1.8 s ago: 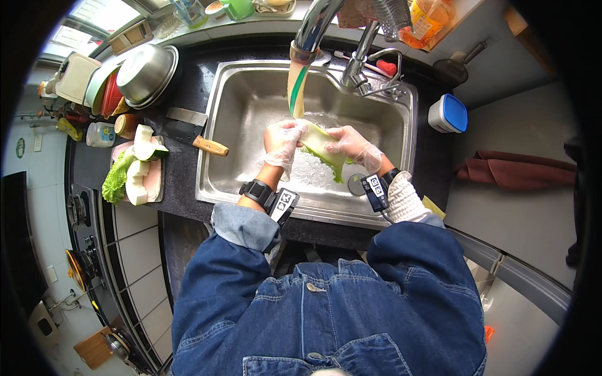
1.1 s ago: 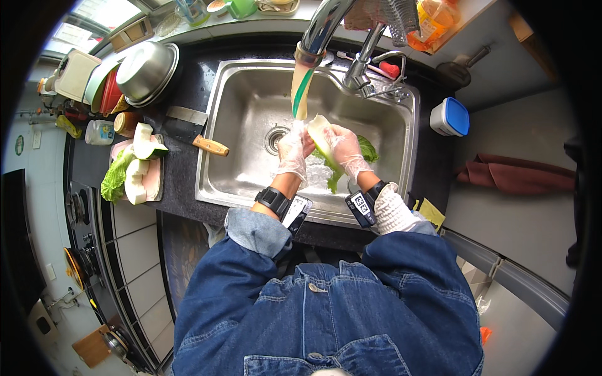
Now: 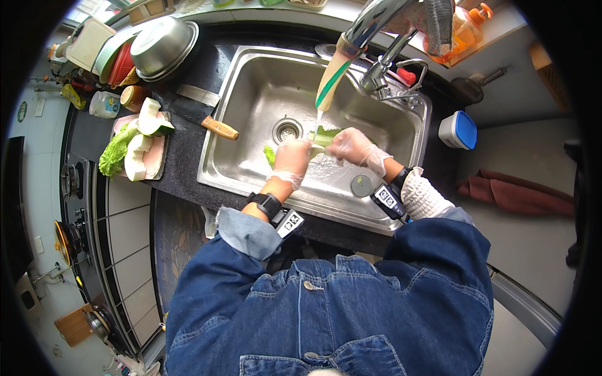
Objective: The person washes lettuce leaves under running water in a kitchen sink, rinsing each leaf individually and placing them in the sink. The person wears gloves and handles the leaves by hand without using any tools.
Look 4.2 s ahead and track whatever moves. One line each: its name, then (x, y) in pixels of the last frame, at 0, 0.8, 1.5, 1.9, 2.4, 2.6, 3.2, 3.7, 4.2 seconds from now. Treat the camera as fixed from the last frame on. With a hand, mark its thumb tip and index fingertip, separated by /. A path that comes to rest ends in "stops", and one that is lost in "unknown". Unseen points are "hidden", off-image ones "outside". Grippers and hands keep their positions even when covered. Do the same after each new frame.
long light green lettuce leaf: (317, 144) (321, 143) (321, 140) (310, 144) (310, 146) (314, 146) (306, 138) (300, 128) (284, 115)
left hand: (311, 150)/(313, 144) (316, 143)/(313, 146) (313, 141)/(310, 141) (307, 139)/(305, 142) (307, 130)/(305, 130) (314, 130)/(309, 128) (300, 110)/(297, 115) (296, 102)/(292, 101) (249, 83)/(246, 87)
right hand: (329, 147)/(336, 154) (335, 141)/(339, 143) (333, 141)/(335, 140) (320, 133)/(324, 134) (327, 127)/(326, 127) (320, 123)/(319, 122) (310, 125)/(304, 124) (303, 137)/(304, 132) (329, 147)/(321, 137)

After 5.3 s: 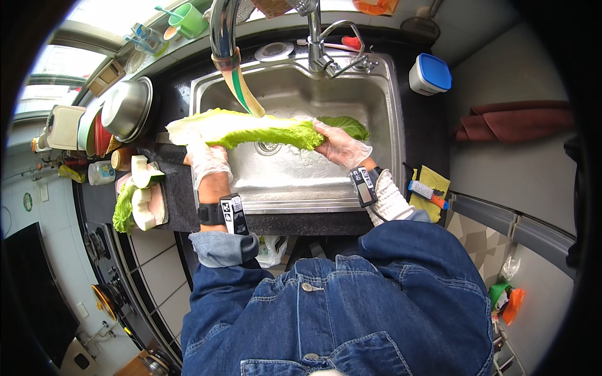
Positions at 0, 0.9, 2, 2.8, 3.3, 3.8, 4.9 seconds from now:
long light green lettuce leaf: (246, 130) (242, 128) (212, 118) (226, 132) (229, 132) (250, 135) (275, 133)
left hand: (189, 124)/(195, 120) (181, 128)/(187, 125) (171, 119)/(181, 116) (173, 139)/(180, 133) (173, 142)/(180, 136) (201, 130)/(210, 122) (230, 122)/(237, 115)
right hand: (317, 122)/(306, 124) (330, 118)/(310, 119) (307, 126)/(294, 131) (305, 117)/(290, 115) (314, 119)/(299, 112) (320, 130)/(318, 126) (327, 142)/(321, 140)

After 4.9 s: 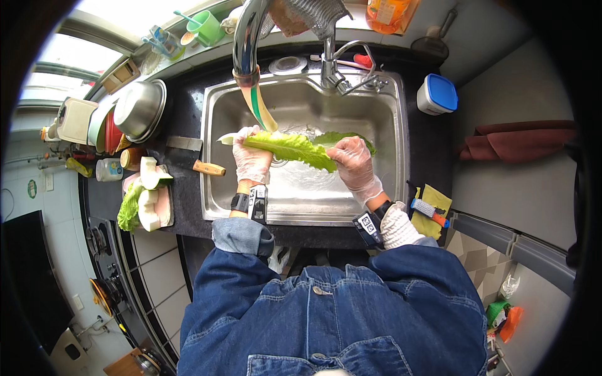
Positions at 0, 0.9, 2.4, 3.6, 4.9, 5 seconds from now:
long light green lettuce leaf: (285, 147) (284, 149) (289, 146) (281, 150) (298, 147) (299, 148)
left hand: (242, 132)/(249, 126) (280, 134)/(276, 125) (225, 131)/(240, 126) (273, 142)/(266, 133) (303, 154)/(301, 144) (302, 152)/(302, 144)
right hand: (335, 158)/(329, 156) (289, 155)/(289, 147) (322, 134)/(310, 138) (282, 145)/(288, 140) (293, 122)/(290, 112) (290, 128)/(285, 112)

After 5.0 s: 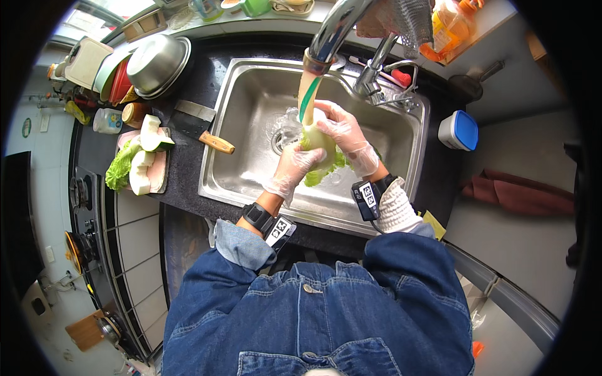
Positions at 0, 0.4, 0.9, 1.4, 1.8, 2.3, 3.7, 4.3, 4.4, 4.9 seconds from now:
long light green lettuce leaf: (320, 146) (320, 148) (324, 162) (318, 158) (314, 161) (314, 161) (306, 146) (304, 138) (307, 141) (298, 135)
left hand: (323, 151)/(323, 143) (323, 148)/(325, 137) (323, 157)/(328, 154) (314, 150)/(319, 152) (314, 150)/(319, 152) (315, 157)/(313, 160) (301, 138)/(301, 132) (303, 130)/(301, 129) (300, 128)/(297, 127) (275, 121)/(279, 116)
right hand: (318, 124)/(314, 106) (329, 140)/(320, 126) (327, 138)/(329, 137) (333, 128)/(336, 134) (328, 143)/(327, 143) (329, 145)/(331, 143) (310, 114)/(308, 115) (313, 136)/(316, 131) (319, 141)/(317, 132) (337, 133)/(315, 135)

